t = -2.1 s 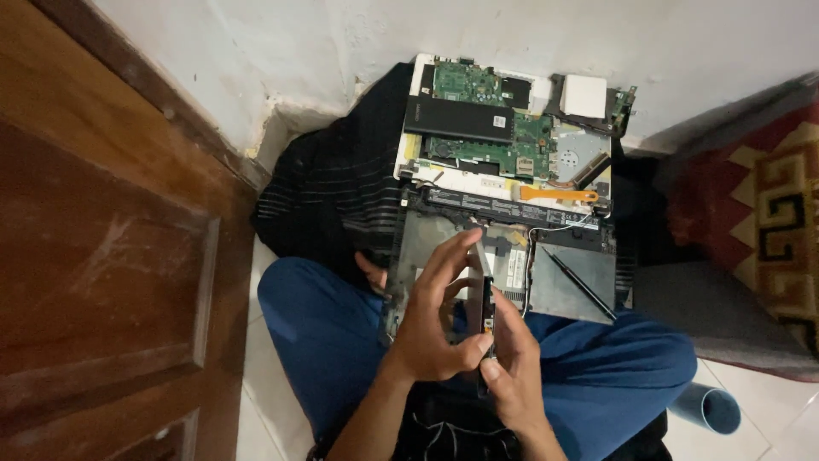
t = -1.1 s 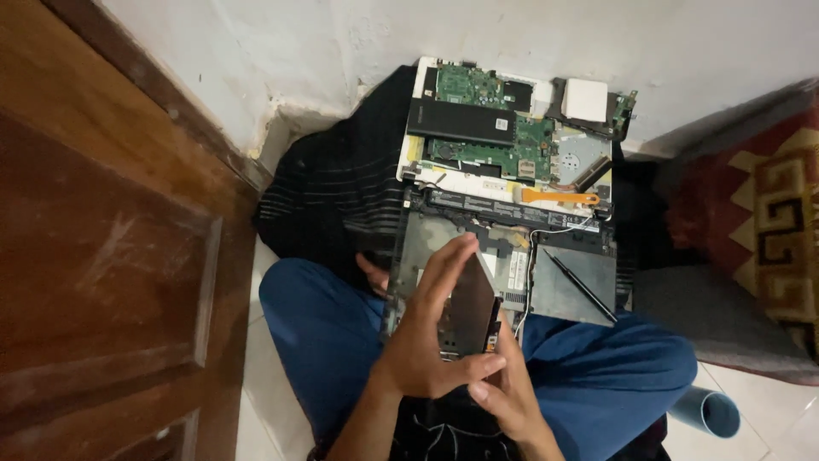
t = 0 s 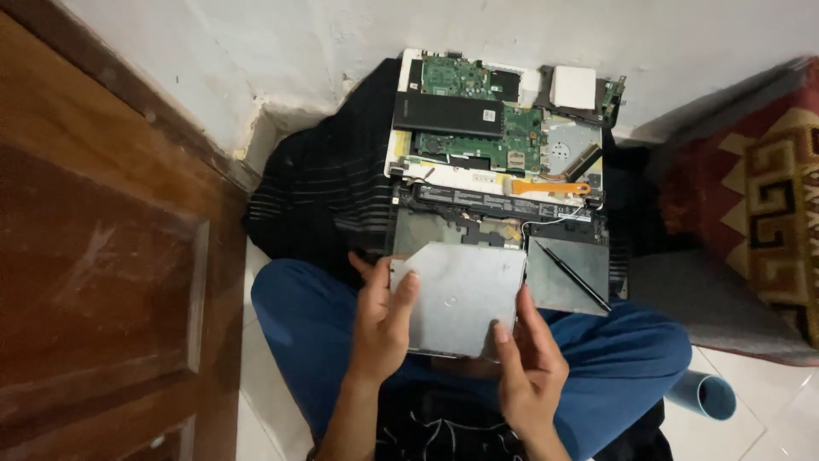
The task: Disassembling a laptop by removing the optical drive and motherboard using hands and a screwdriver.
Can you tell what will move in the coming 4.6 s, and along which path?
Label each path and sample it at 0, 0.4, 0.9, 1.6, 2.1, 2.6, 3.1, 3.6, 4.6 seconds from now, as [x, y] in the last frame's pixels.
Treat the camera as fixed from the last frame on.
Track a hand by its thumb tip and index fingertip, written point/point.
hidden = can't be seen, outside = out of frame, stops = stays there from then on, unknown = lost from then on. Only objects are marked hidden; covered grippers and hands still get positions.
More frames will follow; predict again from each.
silver optical drive: [461, 301] [452, 299] [464, 305] [450, 312] [488, 350] [479, 342] [474, 349] [480, 364] [470, 356]
left hand: [413, 279]/[425, 268] [405, 285]/[412, 264] [418, 291]/[422, 267] [404, 288]/[415, 274] [452, 323]/[453, 302] [436, 308]/[446, 296] [427, 305]/[447, 288] [438, 314]/[452, 290] [447, 300]/[473, 282]
right hand: [497, 335]/[521, 292] [488, 347]/[513, 288] [498, 352]/[524, 307] [546, 311]/[525, 315] [666, 368]/[528, 328] [620, 298]/[516, 310] [552, 330]/[499, 281] [534, 349]/[502, 309] [485, 384]/[485, 280]

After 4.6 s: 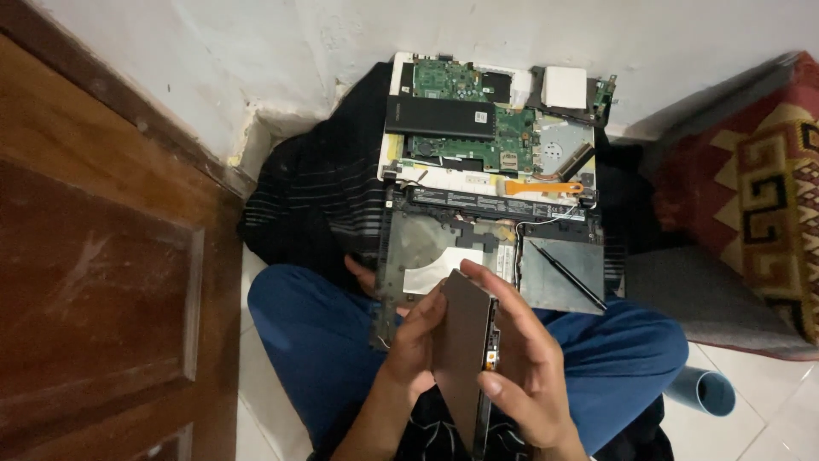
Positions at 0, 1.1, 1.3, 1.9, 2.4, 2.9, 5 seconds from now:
silver optical drive: [465, 352] [369, 311] [337, 306] [628, 224] [660, 244] [611, 329] hidden
left hand: [441, 298]/[468, 279] [324, 300]/[334, 270] [294, 303]/[300, 274] [330, 272]/[328, 244] [404, 152]/[397, 123] [555, 195]/[542, 164] [451, 138]/[451, 93]
right hand: [477, 379]/[477, 276] [437, 342]/[402, 326] [408, 350]/[392, 320] [642, 263]/[642, 237] [679, 276]/[671, 262] [650, 343]/[638, 324] unknown

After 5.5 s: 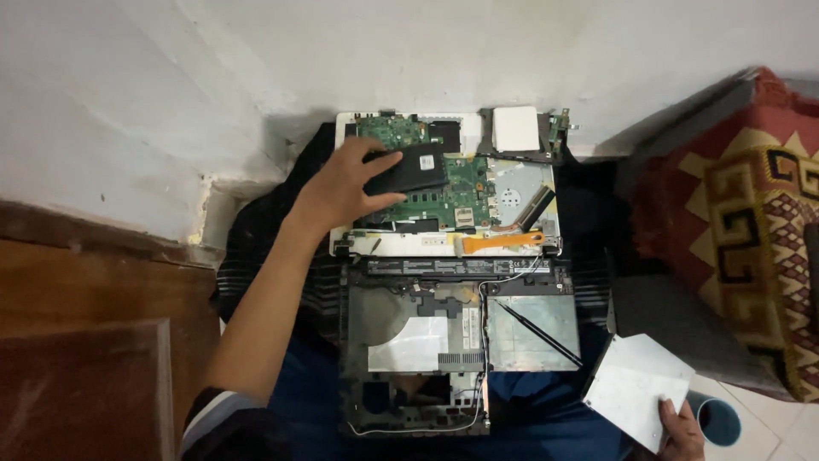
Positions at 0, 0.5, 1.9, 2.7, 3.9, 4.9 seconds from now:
black power bank: [394, 172] [255, 286] [270, 427] stops
green motherboard: [430, 200] [430, 200] [430, 200] [430, 200] [430, 200] [414, 182]
small screwdriver bit: [375, 245] [375, 245] [375, 245] [367, 247] [507, 334] [507, 334]
left hand: [397, 199]/[397, 159] [281, 306]/[237, 254] [352, 292]/[345, 274] [365, 257]/[357, 258] [471, 281]/[468, 259] [415, 229]/[444, 158]
right hand: [670, 405]/[661, 388] [669, 413]/[660, 394] [661, 417]/[656, 389] [655, 412]/[653, 388] stops

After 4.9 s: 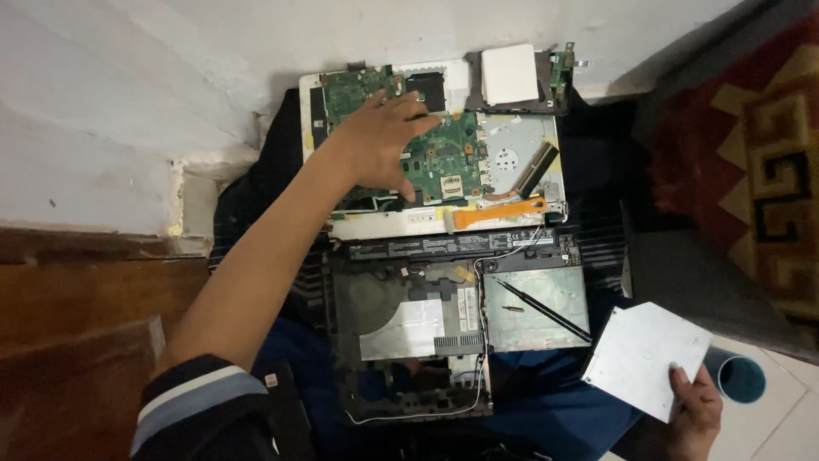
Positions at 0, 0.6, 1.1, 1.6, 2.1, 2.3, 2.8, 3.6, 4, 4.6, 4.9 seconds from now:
silver optical drive: [646, 359] [650, 362] [647, 358] [645, 355] [652, 360] [666, 360] [582, 169] [346, 101] [342, 103] [352, 137] [352, 137]
black power bank: [280, 403] [280, 403] [280, 403] [280, 403] [280, 403] [280, 403] hidden hidden hidden [265, 400] [246, 404]
green motherboard: [403, 149] [400, 158] [277, 341] [363, 362] [388, 319] stops
left hand: [408, 202]/[436, 118] [402, 218]/[431, 132] [314, 405]/[312, 351] [388, 427]/[413, 358] [399, 384]/[421, 306] [402, 379]/[424, 305] [347, 253]/[344, 232] [310, 111]/[295, 100] [311, 113]/[292, 101] [311, 395]/[239, 395] [281, 410]/[236, 395]
right hand: [678, 374]/[678, 350] [682, 379]/[679, 354] [680, 379]/[675, 355] [677, 378]/[675, 355] [687, 384]/[679, 359] [691, 386]/[695, 365] [615, 185]/[626, 149] [372, 100]/[395, 82] [370, 102]/[389, 82] [588, 308]/[584, 277] [651, 360]/[655, 340]

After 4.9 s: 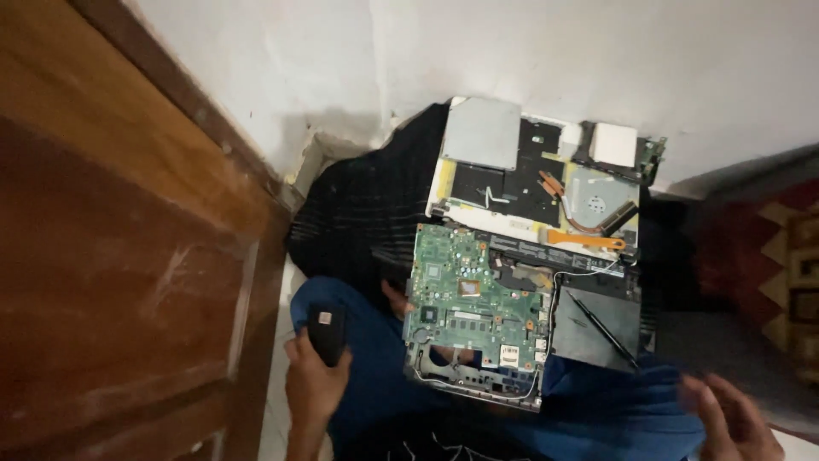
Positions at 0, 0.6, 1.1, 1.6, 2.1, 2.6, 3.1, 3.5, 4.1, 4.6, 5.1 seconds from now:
black power bank: [325, 336] [488, 130] [500, 130] [488, 129] stops
black screwdriver: [603, 330] [603, 330] [603, 330] [603, 330] [607, 335] [656, 356] [644, 390] [645, 387] [663, 404] [667, 403] [658, 391]
left hand: [350, 353]/[312, 329] [487, 155]/[493, 99] [506, 150]/[522, 111] [578, 209]/[583, 190] outside [594, 366]/[611, 352] [601, 325]/[601, 319] [600, 316]/[610, 308] [599, 242]/[596, 225] [589, 239]/[587, 232] [575, 226]/[594, 219]
right hand: [707, 397]/[711, 383] outside/[672, 460] [672, 460]/outside [690, 429]/[687, 429] [617, 343]/[633, 332] [663, 370]/[670, 358] [651, 415]/[658, 403] [655, 412]/[660, 402] [665, 416]/[672, 403] [671, 414]/[676, 403] [661, 409]/[669, 398]

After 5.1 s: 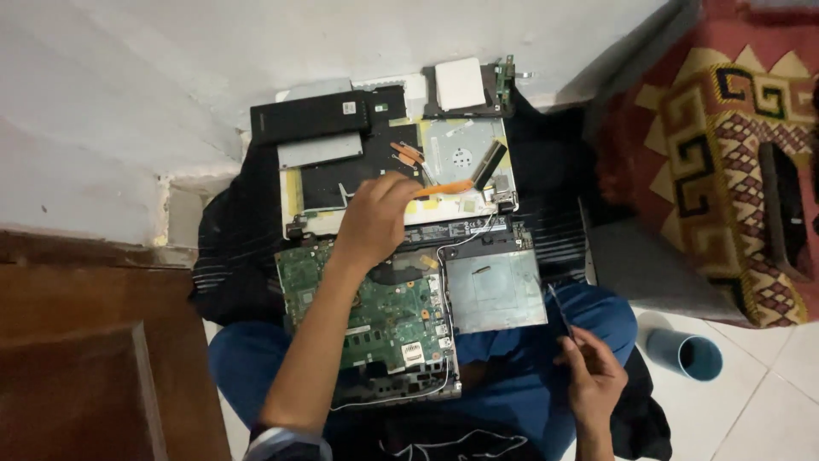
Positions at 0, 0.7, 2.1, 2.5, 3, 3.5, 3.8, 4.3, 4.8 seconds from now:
green motherboard: [365, 318] [365, 318] [354, 310] [339, 323] [316, 334] [321, 333] stops
black screwdriver: [566, 323] [499, 304] [489, 308] stops
orange-handled brush: [436, 190] [288, 336] [461, 371] [486, 384] [814, 246] outside outside outside outside
smartphone: [784, 209] hidden hidden hidden [769, 209] [781, 207] [769, 213] [800, 223] [799, 224]
left hand: [403, 203]/[418, 189] [287, 370]/[300, 357] [293, 342]/[279, 317] [265, 369]/[266, 345] [233, 387]/[237, 364] [238, 383]/[244, 362] stops
right hand: [567, 342]/[574, 328] [509, 321]/[508, 305] [433, 378]/[440, 352] [446, 377]/[437, 354] [800, 244]/[794, 227] [807, 283]/[806, 255] [756, 258]/[788, 260] [756, 267]/outside [751, 266]/outside

